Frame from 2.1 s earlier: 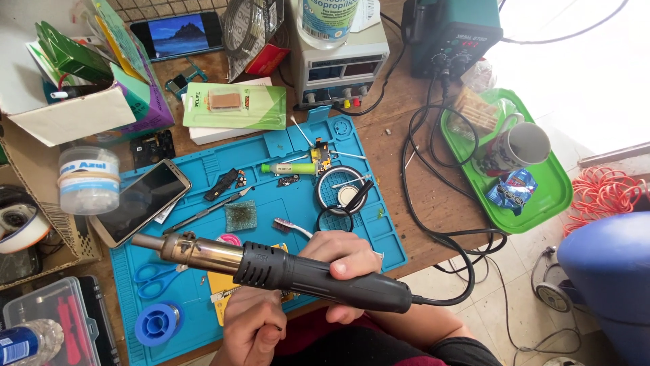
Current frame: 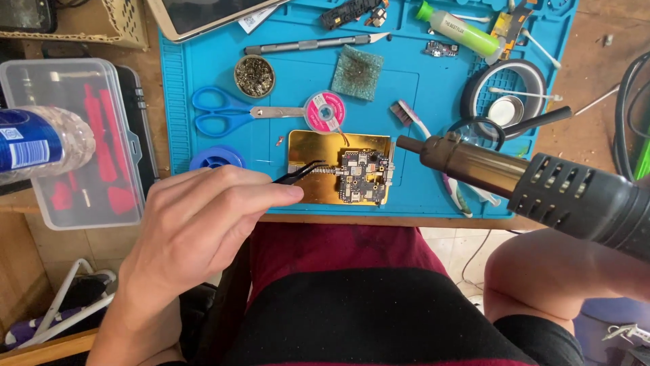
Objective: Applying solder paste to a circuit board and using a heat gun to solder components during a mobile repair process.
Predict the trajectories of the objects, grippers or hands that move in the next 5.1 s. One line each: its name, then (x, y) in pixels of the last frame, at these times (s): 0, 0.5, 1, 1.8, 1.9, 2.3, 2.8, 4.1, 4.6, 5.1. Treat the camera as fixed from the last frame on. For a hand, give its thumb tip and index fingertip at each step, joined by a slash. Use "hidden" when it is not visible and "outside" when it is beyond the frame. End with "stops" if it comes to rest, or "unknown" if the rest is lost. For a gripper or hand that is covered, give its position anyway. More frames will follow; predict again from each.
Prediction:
black curved tweezers: (297, 174) (278, 214) (293, 211) (270, 197) (273, 196) (273, 234) (301, 208) (327, 194) (323, 201) (320, 202)
left hand: (266, 195)/(288, 189) (270, 214)/(232, 230) (253, 199)/(253, 233) (219, 189)/(226, 223) (238, 199)/(242, 221) (270, 222)/(282, 217) (316, 183)/(318, 190) (337, 179)/(327, 187) (338, 191)/(325, 190) (337, 181)/(329, 179)

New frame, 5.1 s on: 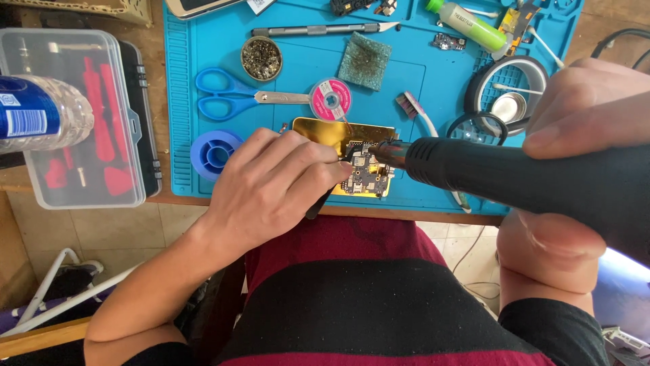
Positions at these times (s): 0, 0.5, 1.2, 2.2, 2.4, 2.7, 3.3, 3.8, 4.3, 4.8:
black hot air gun: (526, 178) (539, 179) (550, 178) (541, 177) (538, 177) (538, 175) (537, 176) (538, 176) (534, 180) (531, 180)
black curved tweezers: (329, 189) (339, 185) (335, 186) (336, 183) stops
right hand: (564, 179)/(527, 134) (506, 225)/(512, 122) (515, 227)/(517, 122) (510, 229)/(516, 124) (505, 229)/(510, 126) (517, 232)/(507, 127) (513, 228)/(507, 124) (508, 234)/(501, 127) (490, 226)/(503, 125) (491, 230)/(497, 128)

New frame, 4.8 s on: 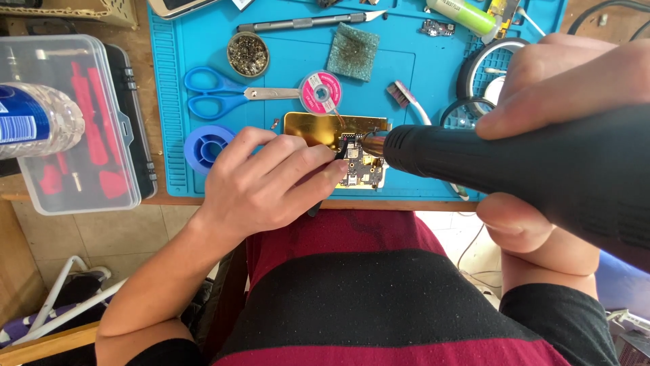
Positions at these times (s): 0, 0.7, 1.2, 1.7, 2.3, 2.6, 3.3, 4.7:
right hand: (482, 217)/(484, 114) (480, 217)/(488, 107) (489, 221)/(485, 115) (476, 205)/(488, 110) (479, 214)/(485, 112) (478, 216)/(486, 110) (474, 214)/(483, 113) (484, 214)/(482, 112)

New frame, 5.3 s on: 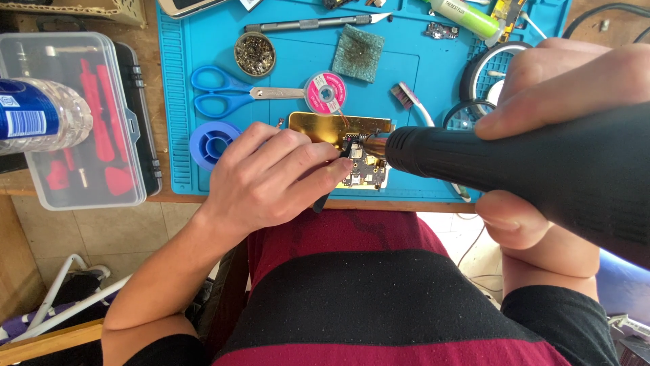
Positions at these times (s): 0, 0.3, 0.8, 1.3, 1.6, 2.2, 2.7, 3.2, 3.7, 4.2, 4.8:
black hot air gun: (520, 164) (519, 163) (524, 159) (523, 162) (525, 161) (532, 161) (540, 162) (545, 158) (548, 158) (546, 157) (546, 146)
black curved tweezers: (335, 175) (335, 175) (335, 175) (335, 174) (335, 175) (334, 179) (334, 177) (336, 177) (335, 177) (328, 176) (305, 188)
left hand: (337, 155)/(346, 163) (337, 154)/(346, 164) (336, 155)/(346, 163) (334, 153)/(346, 164) (339, 155)/(346, 163) (337, 160)/(343, 168) (341, 162)/(345, 165) (342, 161)/(346, 166) (340, 160)/(346, 167) (335, 158)/(338, 167) (298, 190)/(307, 188)
right hand: (482, 212)/(491, 114) (482, 214)/(488, 109) (477, 199)/(488, 110) (485, 210)/(493, 109) (487, 209)/(495, 110) (484, 203)/(490, 116) (488, 203)/(485, 116) (483, 202)/(499, 100) (481, 200)/(495, 102) (482, 201)/(497, 103) (490, 182)/(505, 99)

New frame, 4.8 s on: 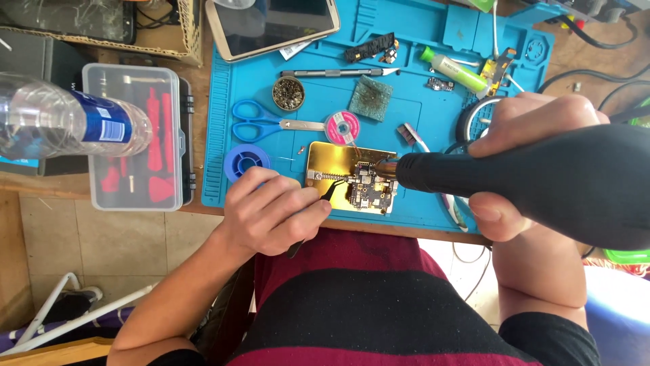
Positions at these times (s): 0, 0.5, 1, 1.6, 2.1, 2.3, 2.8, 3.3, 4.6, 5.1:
black hot air gun: (518, 175) (536, 179) stops
black curved tweezers: (322, 203) (326, 200) (335, 200) (347, 198) stops
left hand: (317, 205)/(324, 204) (325, 204)/(325, 206) (338, 201)/(339, 197) (353, 192)/(358, 191) (352, 192)/(357, 188) (351, 190)/(357, 188) (351, 188)/(354, 191) stops
right hand: (476, 201)/(486, 139) (462, 200)/(475, 149) (456, 197)/(471, 152) (459, 198)/(474, 153) (459, 199)/(475, 149) (459, 199)/(472, 151) (453, 196)/(469, 149) (455, 202)/(469, 153) (459, 200)/(472, 148) (459, 200)/(476, 148)

